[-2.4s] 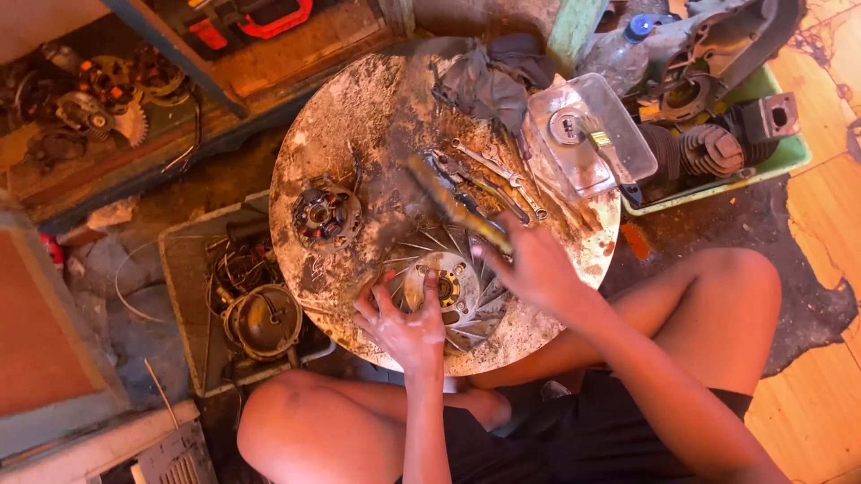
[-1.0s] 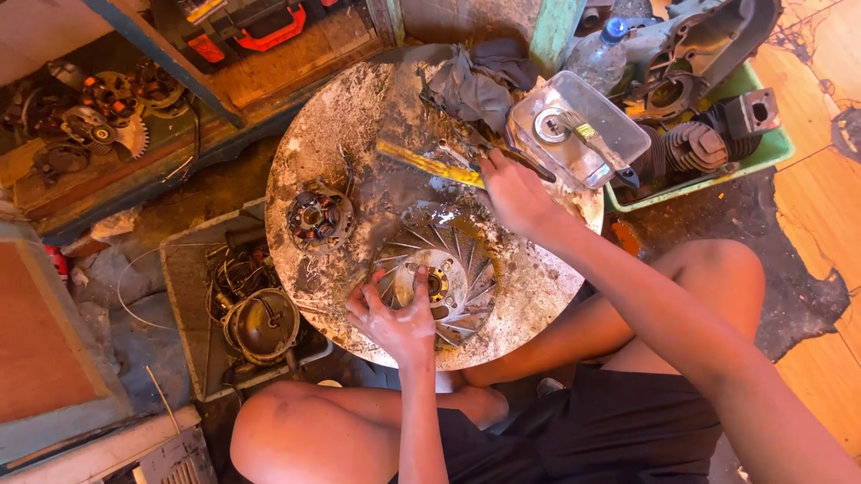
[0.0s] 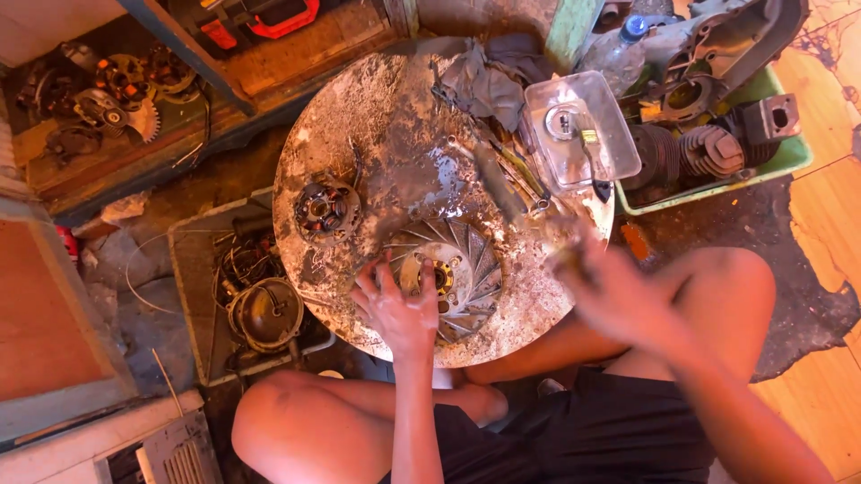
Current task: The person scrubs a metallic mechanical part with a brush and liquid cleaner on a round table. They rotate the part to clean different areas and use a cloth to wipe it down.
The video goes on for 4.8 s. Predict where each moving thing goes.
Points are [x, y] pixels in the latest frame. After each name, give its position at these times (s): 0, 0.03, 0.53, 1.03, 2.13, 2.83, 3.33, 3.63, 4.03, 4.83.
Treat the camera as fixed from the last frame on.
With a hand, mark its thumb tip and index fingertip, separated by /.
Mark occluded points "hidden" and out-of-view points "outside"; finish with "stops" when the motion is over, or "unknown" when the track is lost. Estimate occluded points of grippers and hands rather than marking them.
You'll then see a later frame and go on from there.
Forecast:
yellow-handled wire brush: [531, 226] [518, 234] [466, 233] [468, 250] [476, 228] [510, 260] [478, 260] [480, 266] [474, 266] [466, 250]
right hand: [561, 261]/[555, 238] [546, 280]/[534, 255] [492, 270]/[483, 250] [500, 290]/[485, 259] [484, 265]/[478, 242] [532, 295]/[519, 271] [489, 299]/[489, 271] [485, 278]/[473, 255] [489, 313]/[479, 292] [489, 303]/[473, 264]

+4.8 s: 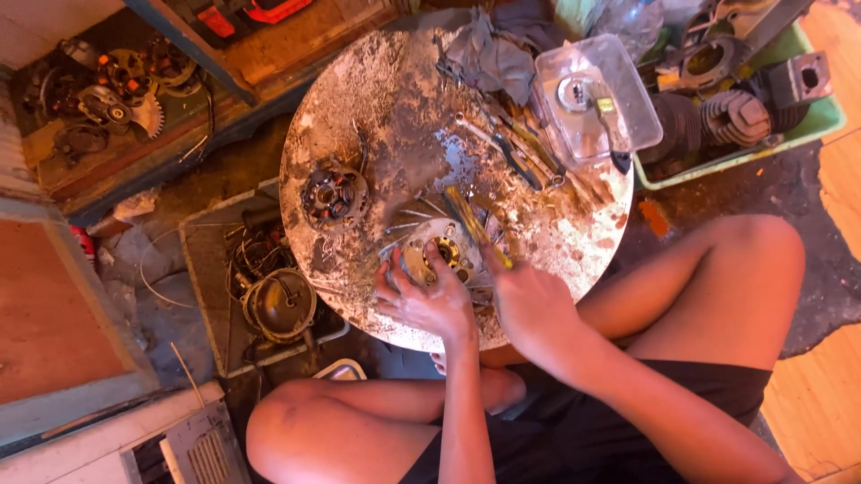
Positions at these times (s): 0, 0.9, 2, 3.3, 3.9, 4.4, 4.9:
yellow-handled wire brush: [482, 235] [492, 211] [471, 218] [482, 215] [505, 233] [483, 239] [470, 224]
round finned metal pulley disc: [441, 254] [445, 253] [456, 254] [460, 257] stops
left hand: [426, 244]/[399, 255] [430, 244]/[402, 251] [456, 239]/[421, 220] [450, 256]/[400, 220] [446, 258]/[389, 233] [456, 263]/[398, 233] [460, 265]/[406, 250]
right hand: [508, 290]/[489, 250] [506, 269]/[493, 230] [511, 239]/[501, 235] [517, 229]/[505, 227] [552, 273]/[534, 252] [531, 282]/[508, 260] [531, 257]/[524, 252]

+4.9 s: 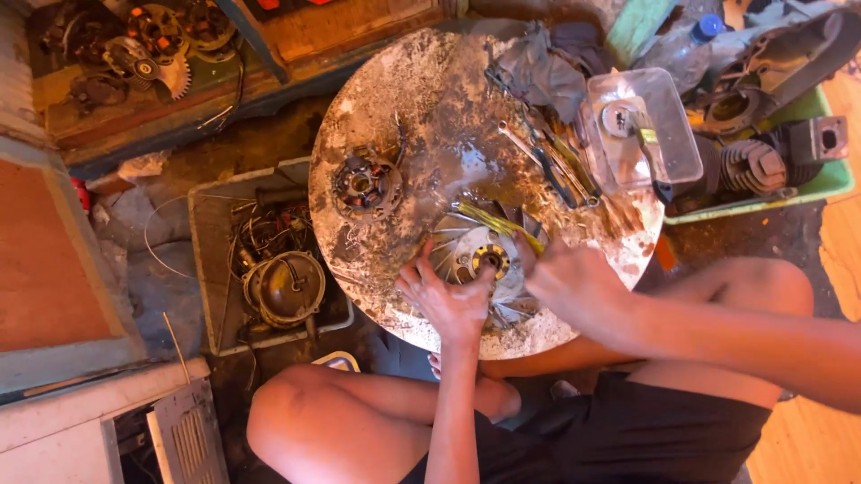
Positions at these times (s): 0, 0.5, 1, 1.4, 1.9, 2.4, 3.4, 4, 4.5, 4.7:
yellow-handled wire brush: [504, 227] [504, 243] [491, 228] [516, 235] [512, 223] [490, 244] [455, 240] [459, 226] [452, 239] [507, 235]
left hand: [484, 267]/[431, 245] [476, 267]/[427, 243] [483, 261]/[412, 254] [477, 265]/[416, 249] [479, 267]/[438, 248] [479, 266]/[425, 253] [483, 264]/[432, 273] [483, 263]/[403, 266] [482, 260]/[426, 259] [505, 275]/[435, 290]
right hand: [562, 268]/[556, 263] [561, 283]/[545, 262] [559, 254]/[521, 233] [582, 265]/[548, 248] [566, 232]/[558, 228] [543, 265]/[533, 259] [504, 249]/[476, 245] [504, 244]/[491, 237] [499, 256]/[484, 251] [550, 266]/[534, 241]

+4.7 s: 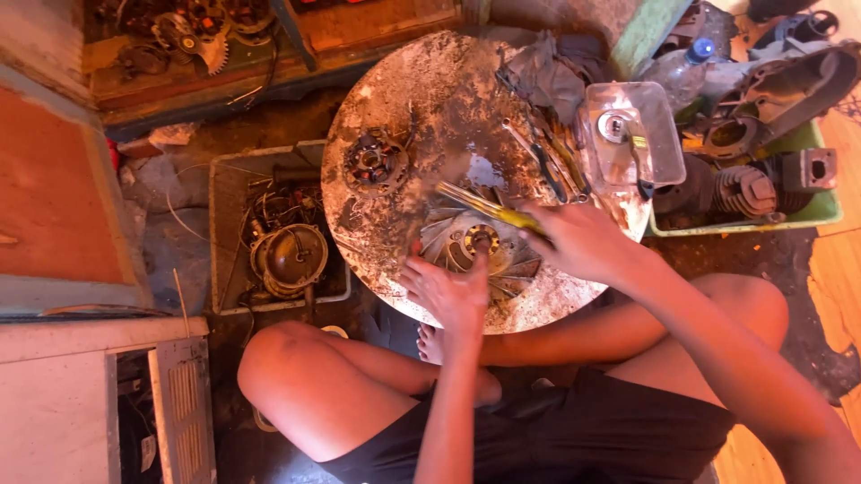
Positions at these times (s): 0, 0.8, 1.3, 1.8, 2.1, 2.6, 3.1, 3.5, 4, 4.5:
yellow-handled wire brush: [495, 211] [491, 218] [525, 202] [491, 211] [474, 183] [485, 196] [498, 216] [488, 200] [513, 222] [512, 205]
round finned metal pulley disc: [480, 243] [462, 231] stops
left hand: [493, 254]/[427, 262] [436, 212]/[415, 193] [481, 222]/[433, 198] [464, 222]/[431, 196] [463, 223]/[430, 197] [462, 221]/[430, 197] [462, 218]/[429, 197] [460, 222]/[429, 202] stops
right hand: [531, 241]/[520, 219] [508, 269]/[514, 257] [544, 262]/[548, 221] [504, 248]/[502, 229] [484, 223]/[481, 221] [508, 217]/[507, 222] [523, 245]/[525, 260] [506, 225]/[506, 223] [537, 249]/[530, 239] [514, 236]/[518, 216]

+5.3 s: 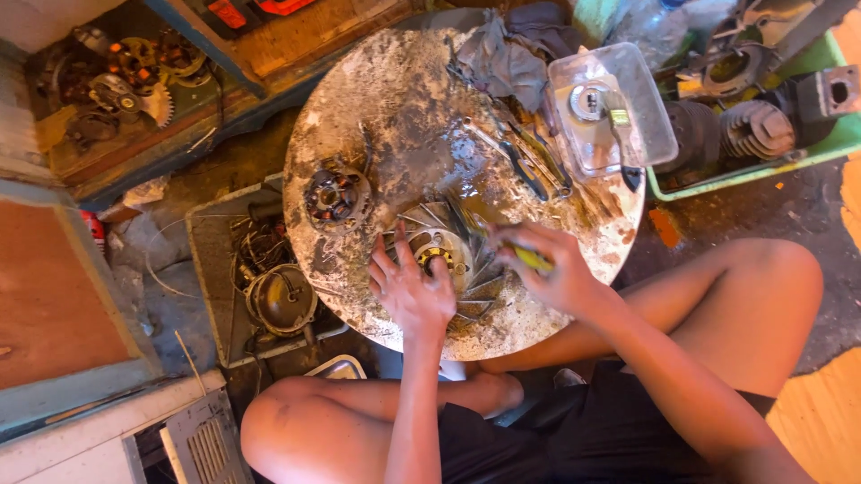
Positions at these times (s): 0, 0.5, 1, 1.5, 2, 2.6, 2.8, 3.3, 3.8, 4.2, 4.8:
yellow-handled wire brush: [500, 241] [515, 251] [486, 269] [444, 236] [446, 235] [489, 283] [465, 240] [468, 252] [464, 234] [460, 239] [483, 269]
left hand: [438, 247]/[400, 226] [436, 251]/[402, 226] [436, 251]/[401, 227] [427, 250]/[388, 235] [441, 272]/[398, 237] [435, 256]/[404, 231] [441, 250]/[408, 222] stops
right hand: [496, 257]/[490, 247] [520, 263]/[506, 251] [489, 309]/[477, 296] [457, 272]/[444, 260] [457, 269]/[441, 257] [500, 327]/[487, 312] [473, 273]/[456, 261] [476, 285]/[456, 275] [471, 259]/[452, 251] [475, 270]/[452, 257] [492, 307]/[468, 293]

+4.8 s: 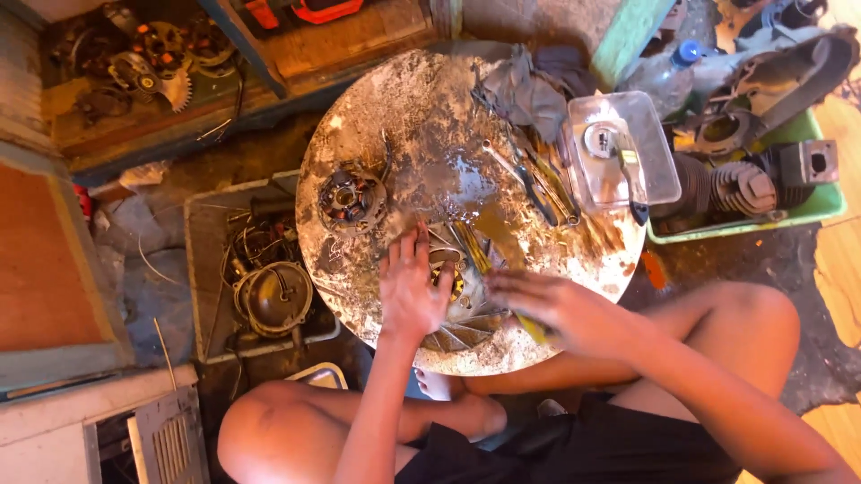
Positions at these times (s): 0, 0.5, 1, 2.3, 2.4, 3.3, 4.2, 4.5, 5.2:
yellow-handled wire brush: [498, 282] [487, 258] [482, 262] [480, 260] [500, 266] [484, 272] [494, 240] [499, 272] [444, 250]
left hand: [451, 261]/[426, 236] [451, 261]/[422, 233] [450, 266]/[423, 233] [455, 274]/[403, 247] [451, 266]/[399, 244] [458, 273]/[407, 247] [457, 273]/[405, 245] [458, 273]/[406, 243] [438, 266]/[397, 247]
right hand: [503, 320]/[481, 304] [495, 283]/[470, 277] [493, 297]/[470, 289] [508, 288]/[478, 281] [536, 298]/[498, 279] [521, 310]/[487, 304] [509, 256]/[491, 245] [526, 301]/[494, 287] [479, 268]/[444, 275]

